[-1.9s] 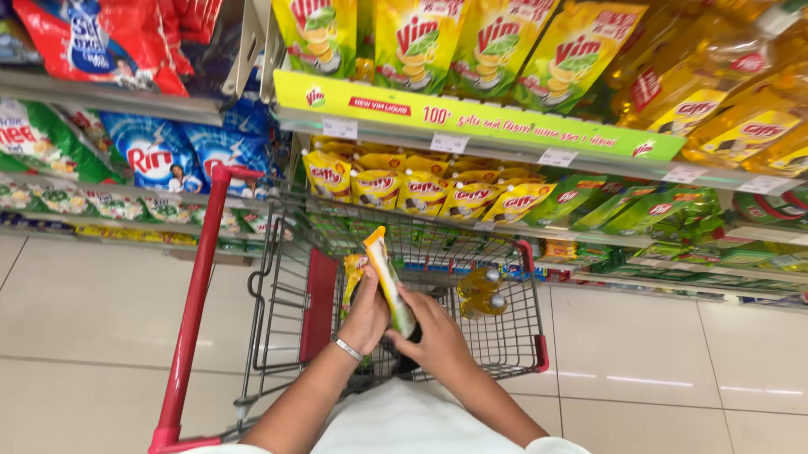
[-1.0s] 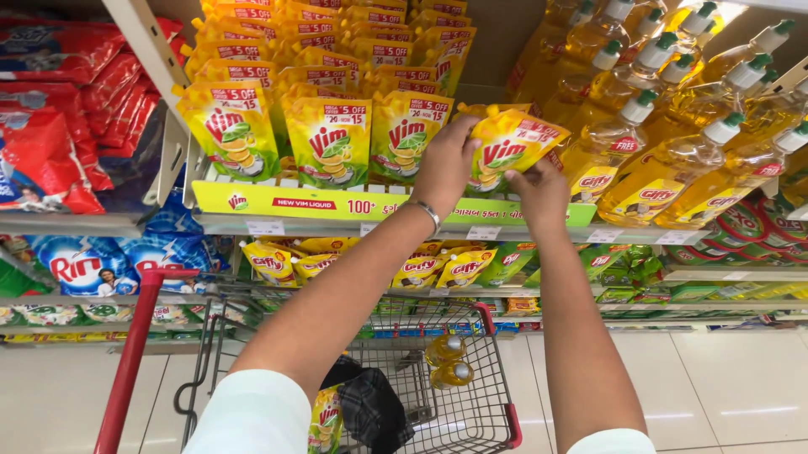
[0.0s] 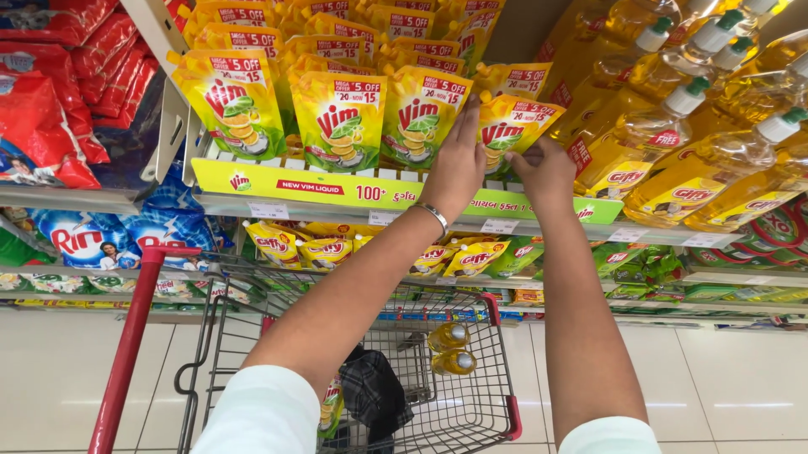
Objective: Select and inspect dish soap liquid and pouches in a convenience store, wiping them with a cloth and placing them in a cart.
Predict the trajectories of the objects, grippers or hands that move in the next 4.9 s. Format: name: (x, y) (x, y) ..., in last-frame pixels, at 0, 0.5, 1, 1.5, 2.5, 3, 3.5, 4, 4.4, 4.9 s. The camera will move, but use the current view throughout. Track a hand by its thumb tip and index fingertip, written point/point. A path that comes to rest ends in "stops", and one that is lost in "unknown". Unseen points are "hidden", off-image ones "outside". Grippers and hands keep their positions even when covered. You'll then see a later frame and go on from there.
yellow-green Vim dish soap pouch: (331, 407) (331, 407) (331, 407) (346, 410) (344, 368) (352, 411) (347, 414) (339, 407) (337, 407) (337, 414)
dark plaid cloth: (374, 393) (374, 393) (374, 393) (374, 393) (392, 376) (354, 365) (370, 360) (354, 395) (332, 440) (336, 424)
left hand: (481, 145)/(471, 98) (460, 182)/(461, 160) (339, 383)/(340, 378) (338, 418)/(327, 398) (327, 376)/(331, 374) (327, 382)/(356, 378) (324, 394)/(369, 392) (311, 393)/(349, 382) (307, 395)/(357, 399) (305, 400)/(355, 398)
right hand: (508, 158)/(522, 148) (527, 180)/(542, 176) (356, 398)/(355, 391) (356, 437)/(351, 424) (410, 362)/(406, 367) (368, 408)/(378, 393) (361, 386)/(360, 354) (347, 417)/(346, 387) outside/(315, 447) (334, 450)/(324, 419)

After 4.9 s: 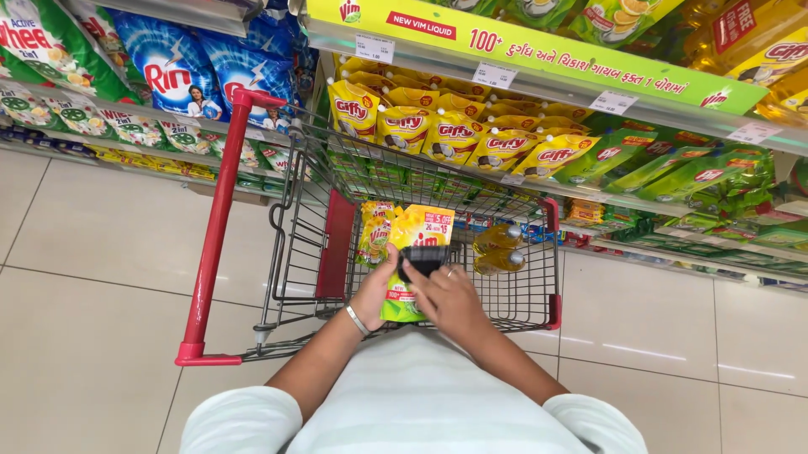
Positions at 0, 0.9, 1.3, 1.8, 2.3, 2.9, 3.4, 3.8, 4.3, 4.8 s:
yellow-green Vim dish soap pouch: (417, 261) (410, 265) (401, 264) (406, 278) (427, 254) (679, 19) (643, 14) (616, 29) (619, 22) (619, 18)
dark plaid cloth: (422, 262) (414, 249) (408, 289) (416, 256) stops
left hand: (388, 244)/(430, 255) (379, 218)/(442, 228) (363, 213)/(423, 207) (396, 235)/(416, 241) (416, 242)/(406, 233) (676, 0)/outside outside outside outside (595, 8)/outside
right hand: (412, 290)/(406, 262) (409, 272)/(398, 249) (394, 320)/(374, 297) (415, 254)/(415, 230) (453, 257)/(450, 241) (720, 23)/(729, 7) outside (650, 11)/(663, 0) (656, 1)/outside (613, 36)/outside

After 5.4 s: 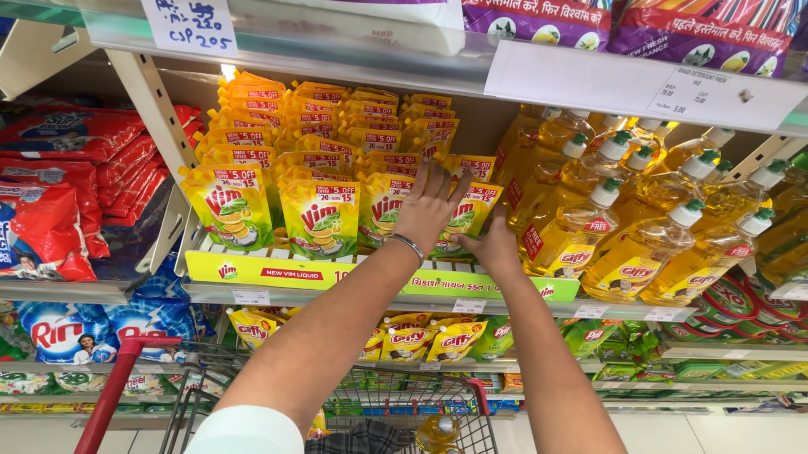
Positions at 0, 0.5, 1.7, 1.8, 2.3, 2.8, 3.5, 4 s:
yellow-green Vim dish soap pouch: hidden hidden (332, 429) (338, 437) (344, 452) outside (301, 435) outside
dark plaid cloth: (360, 441) (360, 441) (360, 441) (360, 441) outside outside outside outside
left hand: (438, 214)/(467, 168) (452, 292)/(440, 255) (326, 442)/(312, 427) (329, 448)/(313, 432) outside/(323, 440) outside/(331, 438) outside/(296, 436) outside/(308, 453)
right hand: (453, 237)/(489, 204) (466, 279)/(490, 252) (346, 438)/(346, 418) (346, 441)/(351, 438) (362, 443)/(367, 432) outside (403, 443)/(391, 433) (431, 444)/(412, 439)

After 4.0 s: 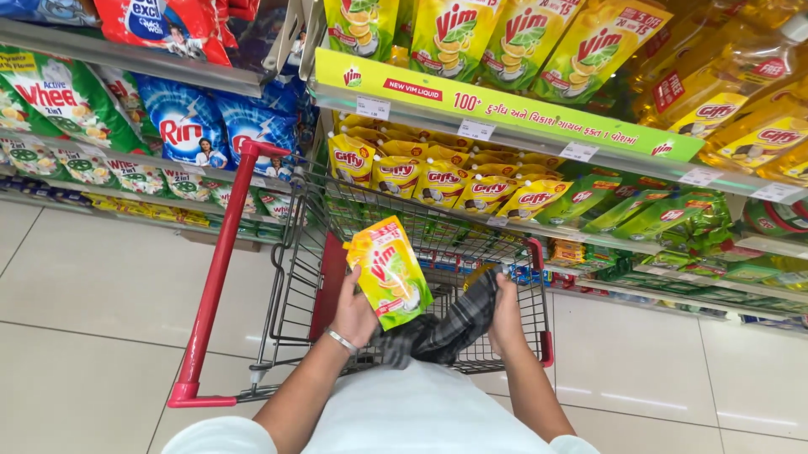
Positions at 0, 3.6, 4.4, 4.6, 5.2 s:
yellow-green Vim dish soap pouch: (389, 271) (406, 257) (434, 297) (427, 290) (408, 266)
dark plaid cloth: (444, 328) (396, 292) (464, 301) (462, 303) (424, 293)
left hand: (356, 266)/(395, 265) (388, 303)/(402, 286) (430, 287)/(444, 287) (416, 275)/(427, 273) (388, 265)/(408, 247)
right hand: (502, 275)/(482, 272) (401, 289)/(419, 263) (463, 246)/(452, 228) (466, 273)/(443, 269) (390, 326)/(376, 290)

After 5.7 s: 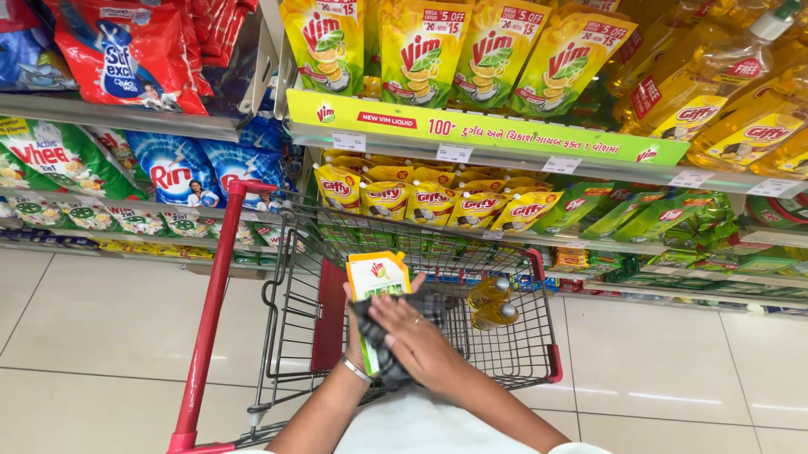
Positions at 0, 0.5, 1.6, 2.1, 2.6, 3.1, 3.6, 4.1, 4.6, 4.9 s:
yellow-green Vim dish soap pouch: (381, 306) (382, 295) (419, 282) (571, 114) (546, 93) (543, 91) (539, 89) (549, 85) stops
left hand: (339, 285)/(395, 262) (349, 278)/(396, 258) (413, 271)/(393, 256) (535, 138)/(531, 67) (517, 117)/(507, 77) (515, 115)/(507, 78) (508, 113)/(499, 97) (490, 189)/(493, 174) (366, 329)/(362, 321) (365, 336)/(358, 324)
right hand: (389, 337)/(372, 309) (376, 355)/(361, 316) (431, 303)/(427, 293) (571, 139)/(577, 136) (553, 112)/(557, 103) (547, 109)/(555, 100) (526, 118)/(560, 100) (503, 172)/(507, 163) (392, 316)/(393, 310) (390, 320)/(393, 310)

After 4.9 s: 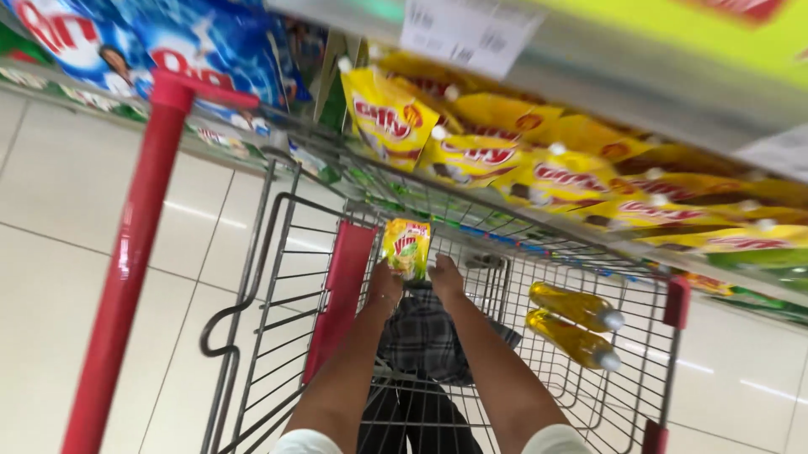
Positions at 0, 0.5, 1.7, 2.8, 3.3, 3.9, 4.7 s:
yellow-green Vim dish soap pouch: (407, 248) (403, 255) outside hidden hidden hidden outside
dark plaid cloth: (432, 338) (432, 338) (506, 421) outside (499, 445) (508, 453) outside
left hand: (395, 276)/(390, 259) (395, 254)/(390, 259) (394, 336)/(476, 356) (367, 405)/(484, 399) (395, 397)/(487, 413) (391, 424)/(491, 419) (388, 370)/(413, 301)
right hand: (430, 267)/(435, 255) (414, 269)/(412, 266) (439, 427)/(450, 408) outside/(432, 439) (470, 431)/(459, 404) (488, 432)/(486, 412) outside

